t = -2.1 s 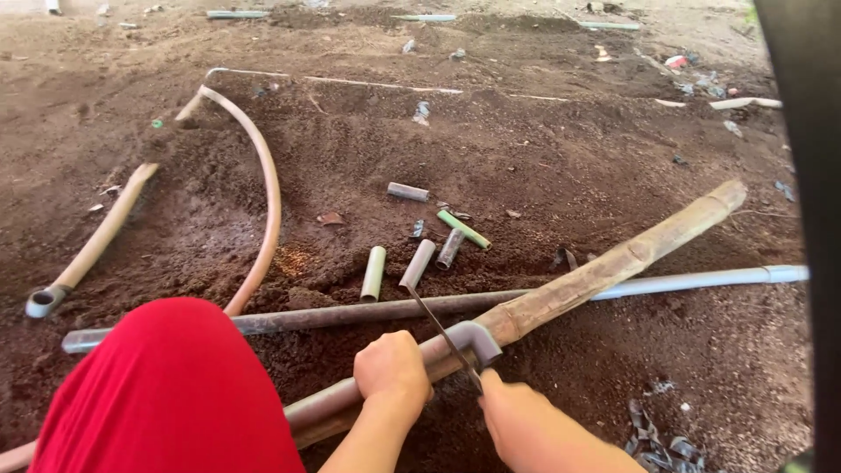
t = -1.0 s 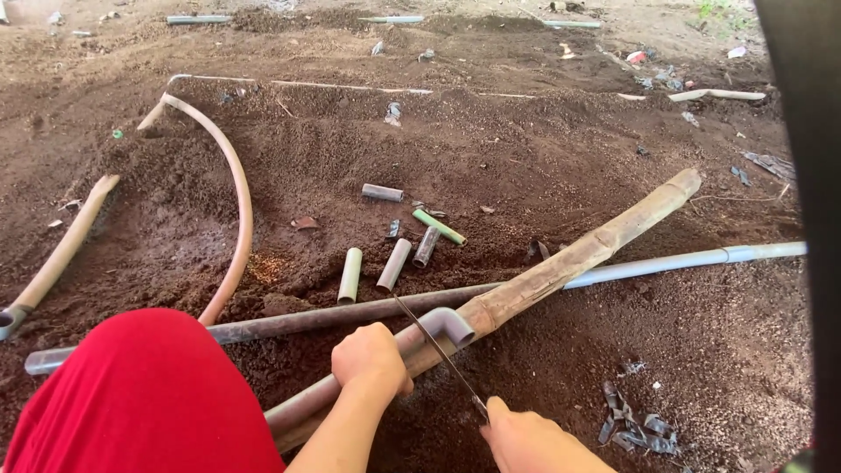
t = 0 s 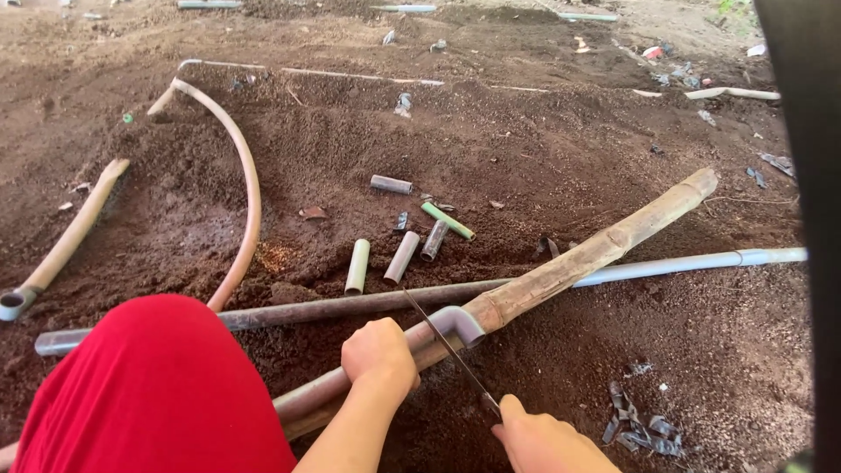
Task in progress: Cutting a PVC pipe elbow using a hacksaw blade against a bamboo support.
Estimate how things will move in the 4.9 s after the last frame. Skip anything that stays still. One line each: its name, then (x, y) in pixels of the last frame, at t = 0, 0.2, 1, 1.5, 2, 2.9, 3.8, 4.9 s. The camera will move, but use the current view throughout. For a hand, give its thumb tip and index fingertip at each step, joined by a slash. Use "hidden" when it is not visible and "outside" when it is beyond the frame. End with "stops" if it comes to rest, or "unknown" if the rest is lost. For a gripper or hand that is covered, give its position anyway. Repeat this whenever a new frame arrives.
gray PVC pipe with elbow: (336, 381) (335, 383) (338, 386) (339, 385) (322, 406) (285, 465) (293, 470) (295, 441)
thin hacksaw blade: (451, 349) (443, 344) (452, 358) (450, 354) (434, 341) (384, 366) (390, 373) (394, 372)
left hand: (410, 390)/(395, 360) (412, 390)/(396, 360) (400, 379)/(401, 359) (403, 383)/(402, 363) (414, 389)/(383, 365) (348, 410)/(343, 374) (352, 407)/(335, 377) (334, 380)/(344, 377)
right hand: (487, 428)/(510, 433) (481, 431)/(504, 440) (484, 435)/(508, 438) (483, 435)/(501, 431) (486, 441)/(475, 420) (454, 465)/(440, 434) (456, 445)/(470, 436) (447, 453)/(466, 439)

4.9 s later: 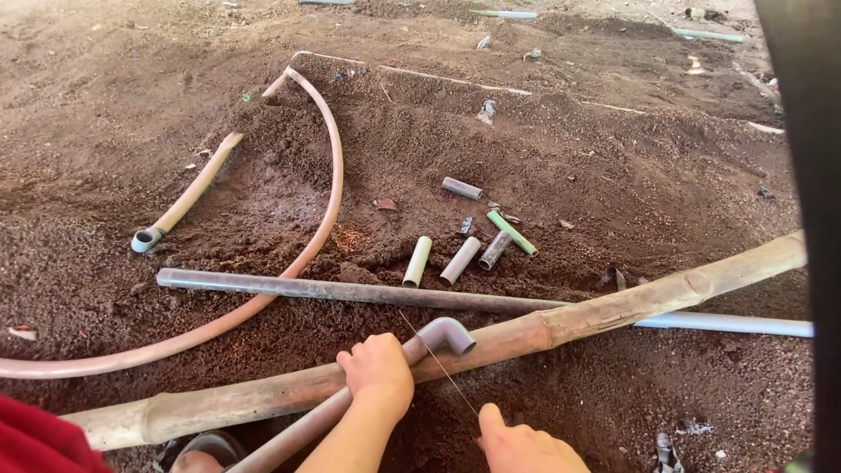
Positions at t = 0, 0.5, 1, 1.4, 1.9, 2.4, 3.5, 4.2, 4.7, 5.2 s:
thin hacksaw blade: (440, 364) (443, 366) (427, 349) (419, 337) (417, 337) (414, 337) (427, 350) (412, 333) stops
right hand: (476, 451)/(496, 443) (490, 448)/(508, 444) (510, 443)/(460, 363) (506, 440)/(446, 351) (500, 437)/(442, 354) (503, 432)/(443, 356) (514, 443)/(452, 365) (490, 418)/(432, 347) (501, 430)/(443, 356) (496, 419)/(436, 350)

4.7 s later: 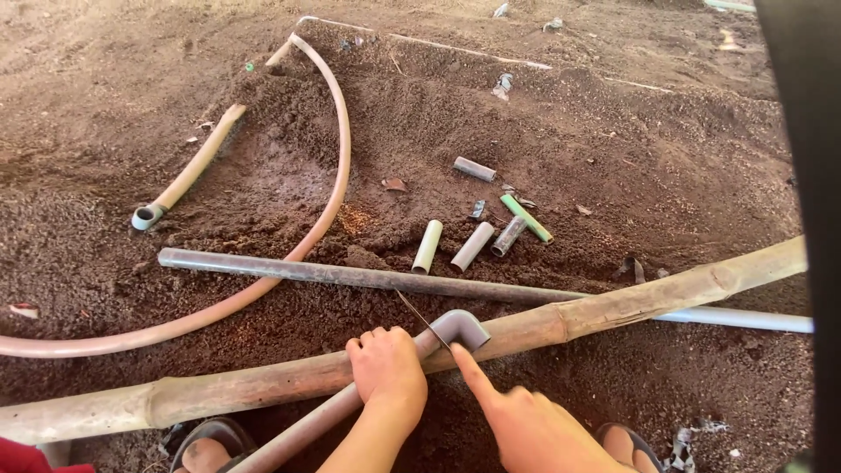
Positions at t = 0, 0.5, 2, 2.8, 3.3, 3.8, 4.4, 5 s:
right hand: (520, 431)/(458, 350) (515, 420)/(451, 345) (512, 418)/(452, 341) (511, 417)/(449, 344) (510, 419)/(446, 344) (499, 410)/(439, 338) (537, 448)/(464, 361) (538, 450)/(464, 363)

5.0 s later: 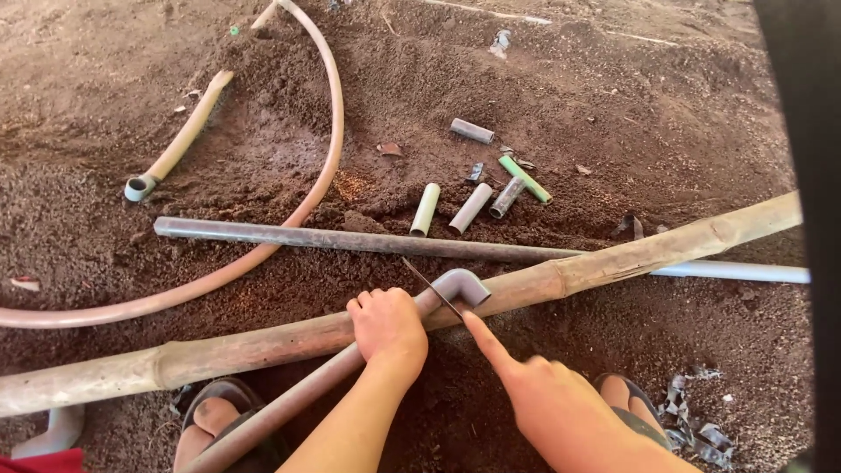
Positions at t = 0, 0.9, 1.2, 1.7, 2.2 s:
gray PVC pipe with elbow: (346, 361) (347, 361) (340, 364) (329, 347) (353, 325)
thin hacksaw blade: (442, 297) (462, 315) (476, 324) (468, 309) (463, 301)
left hand: (394, 309)/(399, 309) (395, 312)/(399, 310) (408, 336)/(398, 305) (382, 266)/(398, 324) (370, 269)/(374, 307)
right hand: (540, 395)/(468, 316) (556, 430)/(491, 331) (533, 401)/(521, 324) (521, 381)/(532, 379) (526, 403)/(521, 383)

